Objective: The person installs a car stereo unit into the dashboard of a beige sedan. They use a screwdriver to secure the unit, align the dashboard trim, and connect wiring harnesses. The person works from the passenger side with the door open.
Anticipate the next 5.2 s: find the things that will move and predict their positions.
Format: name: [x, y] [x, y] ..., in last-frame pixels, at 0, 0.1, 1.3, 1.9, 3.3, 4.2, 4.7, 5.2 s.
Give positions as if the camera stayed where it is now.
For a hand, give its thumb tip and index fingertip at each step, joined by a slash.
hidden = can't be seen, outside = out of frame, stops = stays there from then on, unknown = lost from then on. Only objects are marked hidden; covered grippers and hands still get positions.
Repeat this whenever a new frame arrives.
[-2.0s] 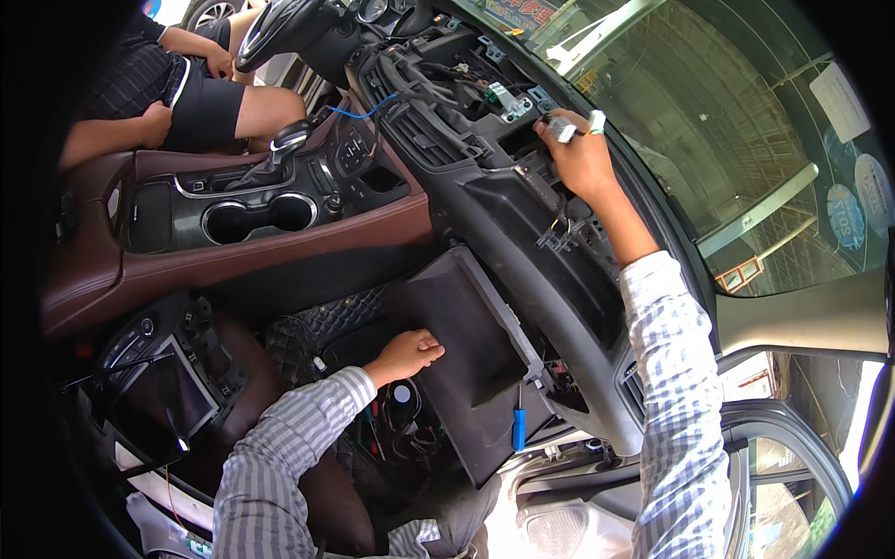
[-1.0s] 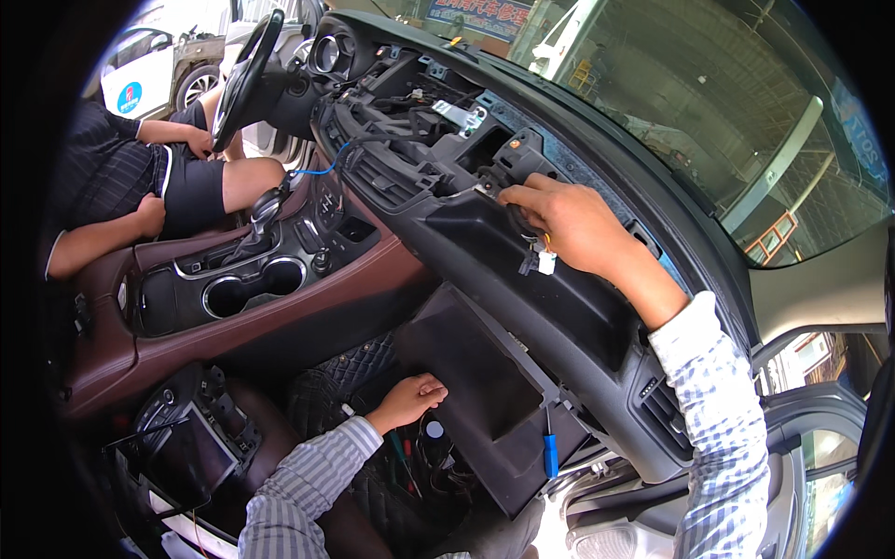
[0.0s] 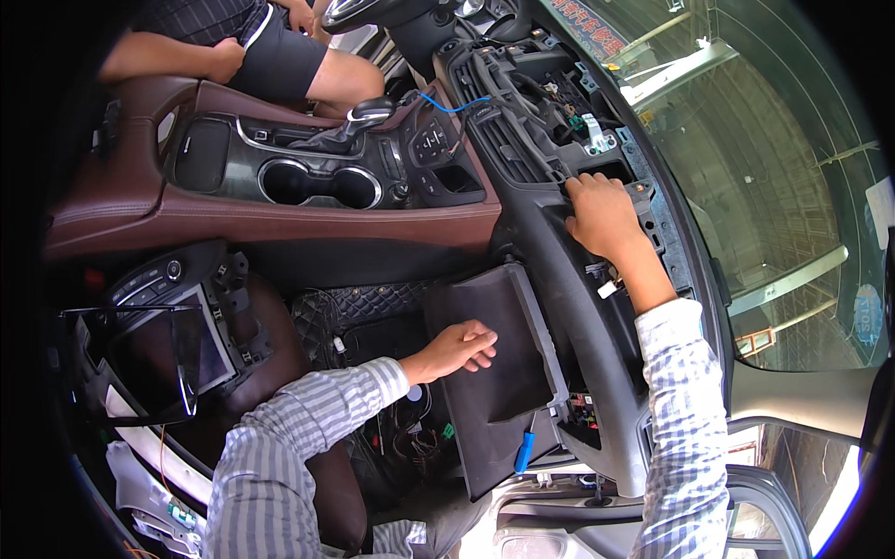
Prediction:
left hand: [492, 334]/[492, 341] [495, 304]/[500, 311] [571, 254]/[553, 258] [537, 285]/[548, 305] [559, 306]/[552, 292] [525, 273]/[515, 251] [524, 275]/[516, 250] [532, 274]/[524, 251]
right hand: [575, 216]/[575, 201] [558, 211]/[566, 190] [548, 208]/[566, 196] [647, 314]/[663, 290] [653, 465]/[671, 451] [646, 466]/[666, 453] [643, 464]/[663, 451] [655, 470]/[673, 453]

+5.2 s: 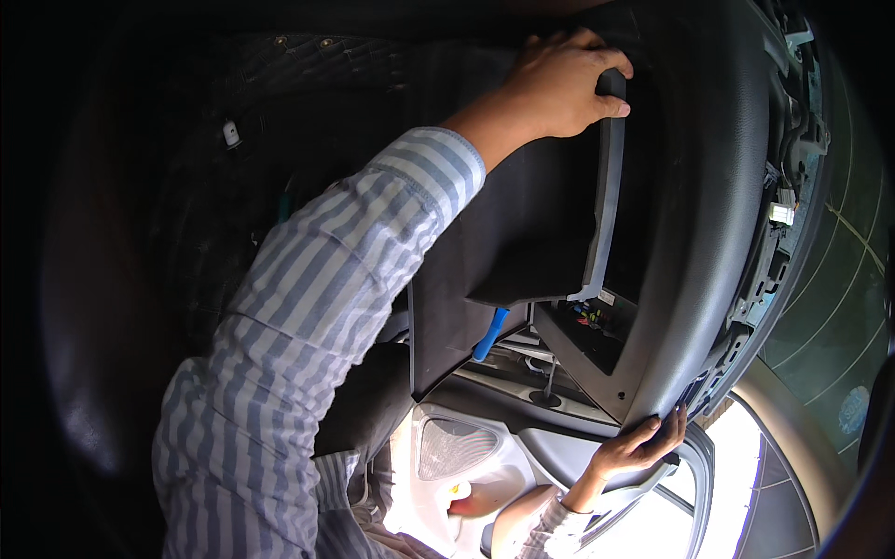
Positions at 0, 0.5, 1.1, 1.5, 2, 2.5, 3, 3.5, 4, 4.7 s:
multicolored stereo wiring harness: [374, 283] [374, 283] [374, 283] [374, 283] [374, 283] [374, 283] [327, 242] [355, 258] [530, 238] [610, 173]
left hand: [623, 110]/[620, 74] [614, 108]/[612, 60] [597, 105]/[589, 46] [584, 82]/[579, 31] [588, 73]/[575, 15] [452, 67]/[436, 50] [452, 121]/[436, 114] [435, 125]/[422, 119] [535, 216]/[490, 237] [787, 176]/[771, 221]
right hand: [662, 425]/[677, 410] [657, 424]/[672, 412] [651, 421]/[666, 411] [644, 410]/[668, 406] [643, 398]/[668, 399] [579, 393]/[605, 386] [327, 253]/[334, 244] [359, 259]/[362, 255] [564, 308]/[556, 298] [539, 250]/[524, 230]

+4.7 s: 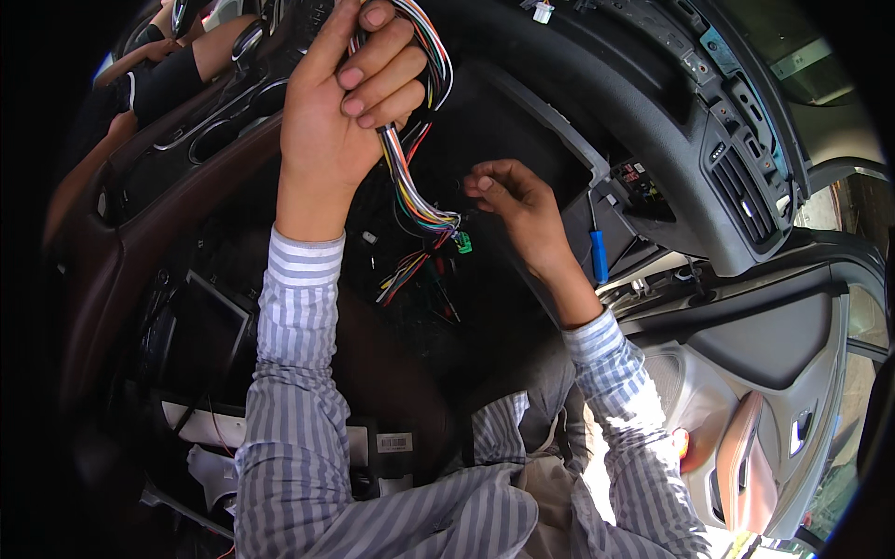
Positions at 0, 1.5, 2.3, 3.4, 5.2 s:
multicolored stereo wiring harness: [396, 119] [502, 94] [448, 83] [389, 36] [487, 183]
left hand: outside/[366, 30] [359, 59]/[373, 71] [507, 131]/[512, 98] [203, 45]/[264, 4] [505, 206]/[473, 175]
right hand: [481, 179]/[474, 174] [623, 171]/[597, 137] [522, 60]/[481, 21] [491, 119]/[479, 154] [504, 167]/[498, 187]

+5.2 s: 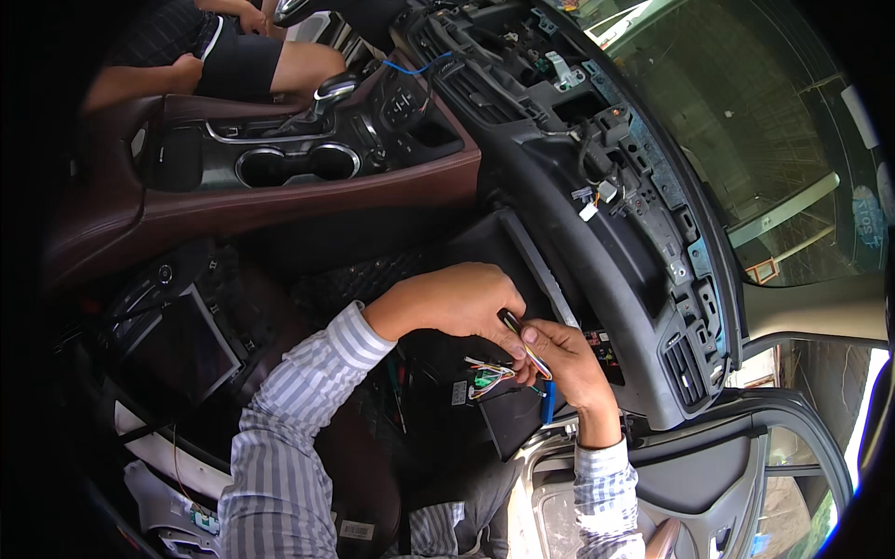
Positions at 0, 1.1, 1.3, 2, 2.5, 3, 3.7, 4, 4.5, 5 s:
multicolored stereo wiring harness: [506, 333] [441, 301] [433, 303] [431, 300] [420, 296] [425, 289] [425, 283] [426, 290] [434, 298] [432, 315]
black cable bundle with blue lead: [454, 55] [474, 27] [507, 27] [507, 38] [474, 50] [446, 52] [426, 66] stops
left hand: [516, 354]/[491, 322] [440, 301]/[430, 322] [431, 303]/[422, 325] [430, 302]/[420, 324] [412, 304]/[404, 322] [414, 292]/[403, 317] [418, 287]/[413, 313] [424, 292]/[428, 301] [437, 289]/[439, 292] [440, 314]/[436, 316]
right hand: [524, 325]/[510, 337] [517, 51]/[520, 45] [536, 52]/[538, 49] [542, 48]/[540, 43] [530, 48]/[523, 44] [511, 54]/[504, 54] [576, 130]/[571, 125] [590, 134]/[588, 128] stops

